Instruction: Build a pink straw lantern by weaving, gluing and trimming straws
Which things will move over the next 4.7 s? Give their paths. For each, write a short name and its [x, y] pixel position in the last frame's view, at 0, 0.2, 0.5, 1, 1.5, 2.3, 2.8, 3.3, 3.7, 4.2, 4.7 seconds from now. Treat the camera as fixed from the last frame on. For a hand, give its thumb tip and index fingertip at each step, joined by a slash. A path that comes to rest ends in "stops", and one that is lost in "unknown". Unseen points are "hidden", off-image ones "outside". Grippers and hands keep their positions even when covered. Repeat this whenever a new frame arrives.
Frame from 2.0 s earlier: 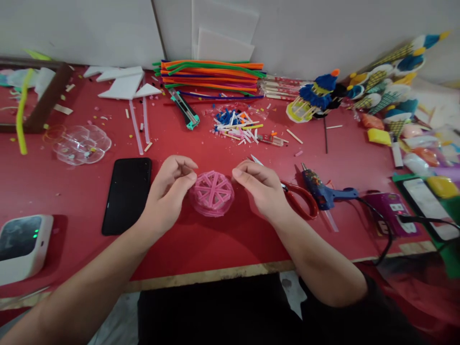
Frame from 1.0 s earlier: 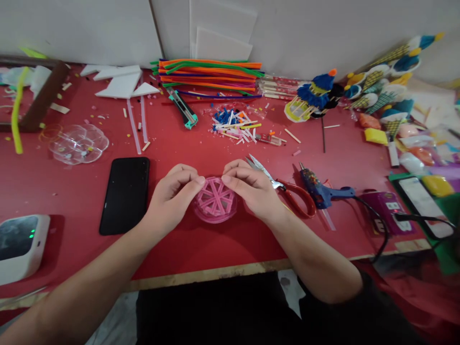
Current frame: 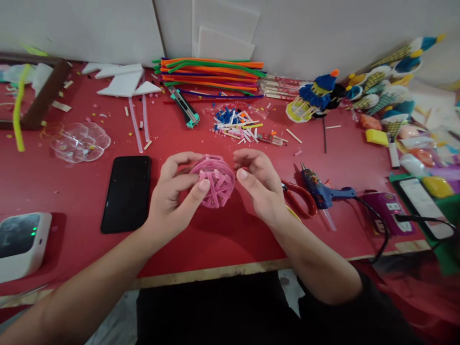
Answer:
pink straw lantern: [213, 181] [214, 169] [220, 165] [231, 160] [215, 183] [203, 178] [198, 173] [215, 161] [224, 160] [215, 175] [214, 179]
left hand: [206, 182]/[208, 192] [205, 185]/[205, 191] [203, 182]/[206, 184] [208, 189]/[205, 177] [220, 216]/[206, 150] [226, 209]/[195, 152] [218, 209]/[186, 146] [219, 197]/[198, 145] [216, 193]/[199, 160] [208, 199]/[202, 159] [220, 196]/[212, 163]
right hand: [235, 172]/[233, 160] [246, 165]/[235, 150] [241, 166]/[238, 154] [260, 156]/[252, 147] [233, 203]/[225, 191] [240, 198]/[235, 163] [238, 190]/[228, 162] [249, 174]/[243, 152] [247, 169]/[254, 143] [244, 172]/[238, 157] [238, 175]/[234, 173]

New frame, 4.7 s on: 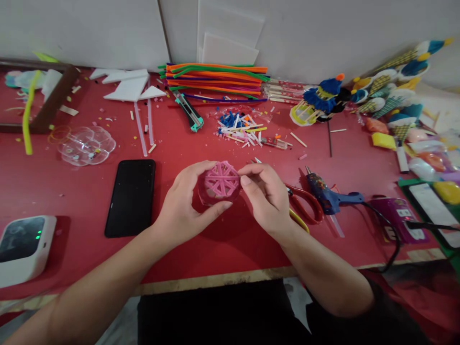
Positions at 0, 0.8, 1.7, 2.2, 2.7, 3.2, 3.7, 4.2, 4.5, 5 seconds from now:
pink straw lantern: [219, 184] [216, 185] [208, 183] [206, 191] [212, 195] [212, 194] [214, 194] [216, 192] [220, 202] [219, 211]
left hand: [225, 201]/[217, 168] [224, 204]/[213, 163] [223, 200]/[202, 161] [224, 207]/[211, 171] [227, 208]/[220, 176] [228, 209]/[216, 174] [230, 212]/[206, 167] [225, 208]/[214, 173] [219, 206]/[209, 168] [212, 192]/[204, 183]
right hand: [243, 180]/[239, 178] [239, 185]/[236, 185] [233, 192]/[230, 191] [230, 200]/[227, 199] [231, 201]/[231, 206] [245, 191]/[243, 200] [254, 162]/[267, 134] [232, 181]/[229, 188] [227, 185]/[227, 191] [226, 193]/[227, 198]

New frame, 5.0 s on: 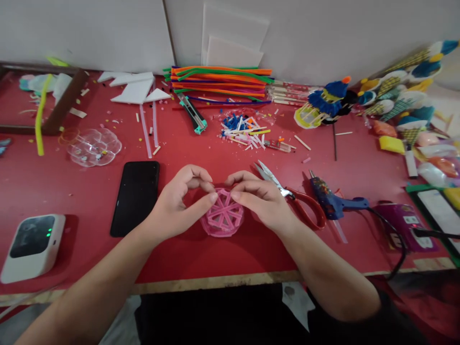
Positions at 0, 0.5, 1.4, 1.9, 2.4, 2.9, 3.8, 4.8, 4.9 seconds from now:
pink straw lantern: [222, 213] [225, 207] [228, 190] [226, 203] [224, 205] [224, 209] [223, 203] [223, 181] [218, 178]
left hand: [215, 194]/[207, 185] [207, 187]/[208, 182] [217, 195]/[216, 188] [213, 194]/[211, 197] [206, 183]/[212, 192] [214, 190]/[216, 199] [207, 179]/[207, 187] [235, 211]/[208, 169] [229, 201]/[205, 166]
right hand: [229, 195]/[230, 200] [229, 195]/[232, 199] [237, 203]/[238, 204] [235, 194]/[235, 199] [233, 187]/[233, 193] [232, 188]/[230, 193] [237, 187]/[238, 198] [250, 177]/[242, 174] [252, 178]/[245, 170]

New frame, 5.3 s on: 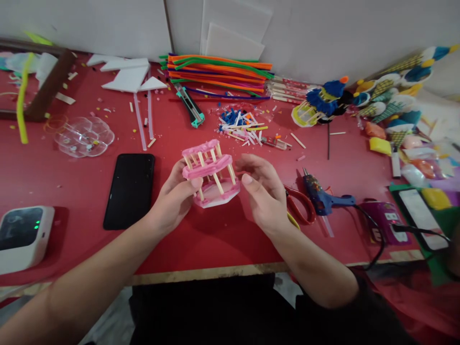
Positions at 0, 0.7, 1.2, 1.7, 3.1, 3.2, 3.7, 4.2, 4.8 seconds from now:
pink straw lantern: [210, 173] [205, 173] [187, 158] [183, 152] [261, 190] [275, 197] [296, 190] [302, 192] [303, 193]
left hand: [204, 179]/[199, 164] [210, 180]/[198, 162] [188, 161]/[182, 154] [194, 166]/[171, 148] [202, 225]/[179, 186] [202, 224]/[179, 188] [236, 259]/[233, 205] [239, 213]/[249, 184] [223, 238]/[254, 225]
right hand: [243, 177]/[244, 160] [223, 200]/[219, 192] [244, 172]/[242, 190] [241, 183]/[236, 176] [237, 213]/[262, 185] [249, 217]/[274, 195] [276, 202]/[290, 192] [287, 202]/[294, 191] [286, 204]/[297, 191]

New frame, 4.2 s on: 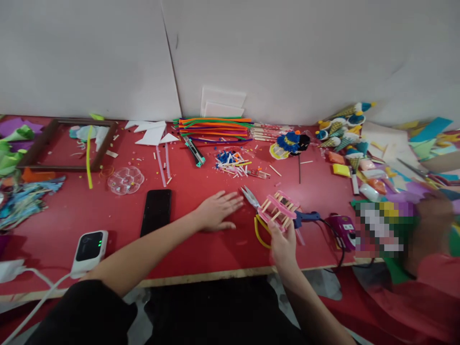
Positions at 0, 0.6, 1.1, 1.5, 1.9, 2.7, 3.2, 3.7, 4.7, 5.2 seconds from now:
pink straw lantern: [278, 212] [280, 212] [281, 215] [259, 202] [204, 186] [200, 186] [193, 184] [198, 188] [208, 189] [195, 182]
red lighter: [259, 173] [259, 173] [259, 173] [259, 173] [259, 173] [258, 174] [260, 171] [245, 174] [232, 197] [255, 184]
left hand: [236, 229]/[243, 206] [224, 247]/[246, 237] [227, 190]/[239, 175] [225, 156]/[232, 153] [199, 140]/[203, 143] [214, 203]/[185, 169] [204, 194]/[187, 178] [195, 194]/[199, 188] [214, 203]/[200, 183] [198, 193]/[200, 190]
right hand: [268, 220]/[274, 210] [268, 221]/[278, 210] [265, 225]/[280, 214] [242, 215]/[260, 200] [196, 205]/[209, 182] [261, 179]/[258, 173] [258, 177]/[256, 175] [240, 178]/[235, 179] [225, 200]/[229, 200] [245, 183]/[244, 180]

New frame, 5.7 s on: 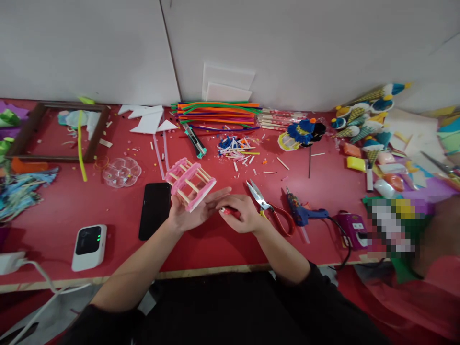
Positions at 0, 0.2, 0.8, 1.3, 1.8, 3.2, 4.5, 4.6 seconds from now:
pink straw lantern: [190, 184] [191, 183] [187, 180] [183, 177] [183, 177] [179, 175] [164, 175] [166, 175]
red lighter: [229, 211] [226, 214] [256, 181] [253, 186] [256, 185] [248, 187] [234, 186] [231, 188]
left hand: [173, 197]/[214, 187] [174, 191]/[208, 188] [174, 186]/[204, 185] [173, 182]/[199, 184] [173, 176]/[197, 183] [169, 175]/[195, 180] [160, 181]/[181, 174] [161, 181]/[181, 175]
right hand: [221, 213]/[216, 213] [221, 217]/[216, 215] [246, 182]/[252, 173] [253, 183]/[253, 183] [255, 180]/[250, 175] [239, 183]/[235, 183] [228, 188]/[226, 189] [223, 191]/[224, 190]

